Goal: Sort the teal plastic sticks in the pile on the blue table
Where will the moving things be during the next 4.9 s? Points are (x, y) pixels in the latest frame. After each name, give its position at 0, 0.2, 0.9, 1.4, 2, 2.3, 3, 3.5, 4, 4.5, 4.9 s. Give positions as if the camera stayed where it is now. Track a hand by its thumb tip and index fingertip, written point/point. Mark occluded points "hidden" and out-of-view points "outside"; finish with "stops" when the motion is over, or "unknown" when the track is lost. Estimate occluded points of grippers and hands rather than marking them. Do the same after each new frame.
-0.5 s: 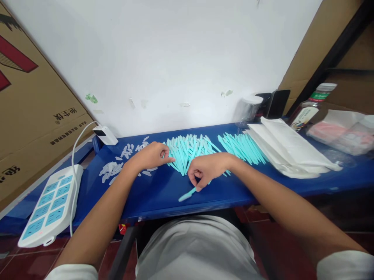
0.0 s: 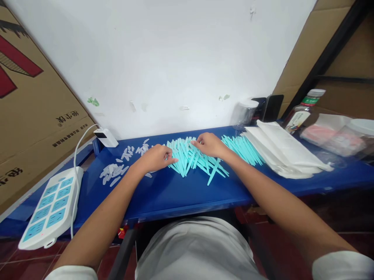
bunch of teal plastic sticks: (238, 148) (238, 148) (238, 148) (238, 148) (238, 148) (238, 148) (233, 151) (231, 143) (211, 126) (179, 144) (174, 148)
left hand: (179, 161)/(167, 163) (194, 169)/(185, 167) (191, 173)/(178, 165) (148, 156)/(139, 155) (144, 146)/(137, 145) (155, 142)/(151, 145) (162, 145)/(158, 148) (164, 146)/(160, 149) (183, 147)/(183, 144) (199, 165)/(190, 173) (196, 154)/(185, 165)
right hand: (191, 142)/(200, 149) (203, 141)/(214, 150) (209, 160)/(223, 161) (201, 138)/(207, 142) (222, 125)/(217, 121) (225, 131)/(233, 135) (222, 146)/(229, 143) (226, 139)/(233, 139) (214, 118)/(224, 126) (176, 148)/(191, 155) (191, 136)/(189, 139)

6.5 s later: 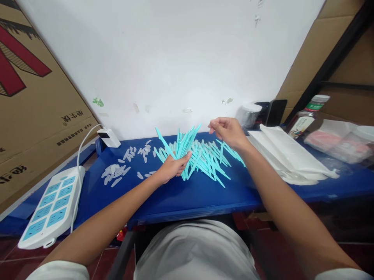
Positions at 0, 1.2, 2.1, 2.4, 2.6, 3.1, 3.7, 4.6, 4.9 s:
bunch of teal plastic sticks: (182, 149) (183, 150) (183, 150) (184, 150) (184, 150) (184, 150) (184, 150) (150, 126) (132, 118)
left hand: (194, 152)/(181, 165) (194, 153)/(181, 163) (193, 155)/(181, 164) (194, 155)/(181, 165) (194, 155)/(182, 164) (195, 157)/(182, 163) (196, 157)/(183, 164) (162, 128)/(163, 139) (146, 121)/(147, 132)
right hand: (209, 119)/(210, 128) (208, 124)/(208, 121) (209, 122)/(208, 124) (210, 120)/(206, 122) (208, 124)/(204, 125) (205, 127)/(201, 127) (202, 132)/(203, 132) (193, 142)/(192, 144) (136, 188)/(144, 158)

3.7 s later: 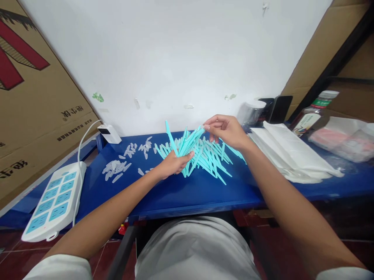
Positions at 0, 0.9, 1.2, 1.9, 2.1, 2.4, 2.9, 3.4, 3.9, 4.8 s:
bunch of teal plastic sticks: (185, 146) (150, 121) (132, 114) (116, 108) (116, 109) (119, 109) (125, 112) (137, 117) (165, 131) (173, 140)
handful of clear plastic caps: (116, 169) (116, 169) hidden hidden hidden hidden (127, 171) hidden hidden hidden
left hand: (196, 153)/(183, 161) (163, 124)/(163, 135) (146, 117)/(147, 128) (131, 111)/(134, 123) (132, 110)/(135, 123) (134, 111)/(137, 124) (139, 115)/(141, 126) (151, 120)/(151, 130) (175, 135)/(173, 145) (182, 144)/(182, 155)
right hand: (203, 128)/(204, 128) (194, 138)/(193, 140) (136, 184)/(144, 154) unknown

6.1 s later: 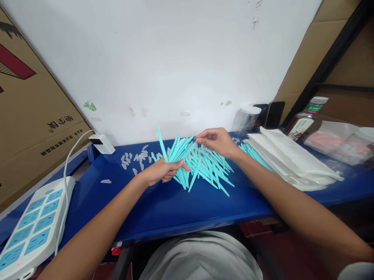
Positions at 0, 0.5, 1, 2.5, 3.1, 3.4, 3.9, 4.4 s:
left hand: (185, 161)/(188, 172) (181, 155)/(184, 161) (182, 157)/(186, 162) stops
right hand: (196, 140)/(196, 140) (203, 136)/(202, 138) (207, 135)/(206, 138) (196, 136)/(199, 139) (191, 143)/(194, 145) (193, 140)/(195, 142) (223, 133)/(222, 134) (225, 136)/(226, 137)

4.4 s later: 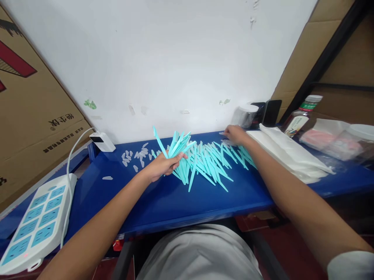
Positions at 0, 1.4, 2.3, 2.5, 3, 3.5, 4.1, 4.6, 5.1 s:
teal plastic stick: hidden hidden hidden hidden (182, 151) (182, 151) (184, 151) (180, 158) (180, 154)
left hand: (184, 153)/(186, 159) (184, 150)/(187, 158) (186, 152)/(179, 168) (185, 151)/(180, 165) stops
right hand: (223, 134)/(224, 135) (206, 132)/(205, 130) (223, 141)/(224, 142) (218, 132)/(218, 133) (196, 142)/(193, 143) (193, 144)/(189, 145) (191, 148)/(192, 145) (187, 153)/(188, 151) (190, 144)/(188, 141)

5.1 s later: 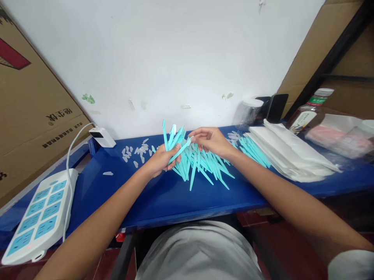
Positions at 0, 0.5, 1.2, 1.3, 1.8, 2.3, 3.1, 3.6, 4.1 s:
bunch of teal plastic sticks: (172, 141) (173, 142) (174, 141) (174, 142) (176, 142) (177, 143) stops
clear plastic cap: hidden hidden hidden hidden (211, 136) (199, 135) (198, 139) (194, 144) hidden
left hand: (183, 143)/(179, 160) (183, 145)/(182, 151) (184, 146)/(184, 153) (185, 146)/(184, 154) (184, 147)/(185, 153) (186, 148)/(185, 155) (188, 150)/(187, 156) (188, 152)/(181, 161) (190, 152)/(184, 162)
right hand: (191, 139)/(189, 137) (206, 131)/(205, 129) (228, 140)/(229, 138) (229, 143)/(230, 141) (211, 135)/(214, 135) (200, 135)/(203, 132) (199, 135)/(203, 133) (191, 142)/(195, 138) (201, 127)/(204, 136)

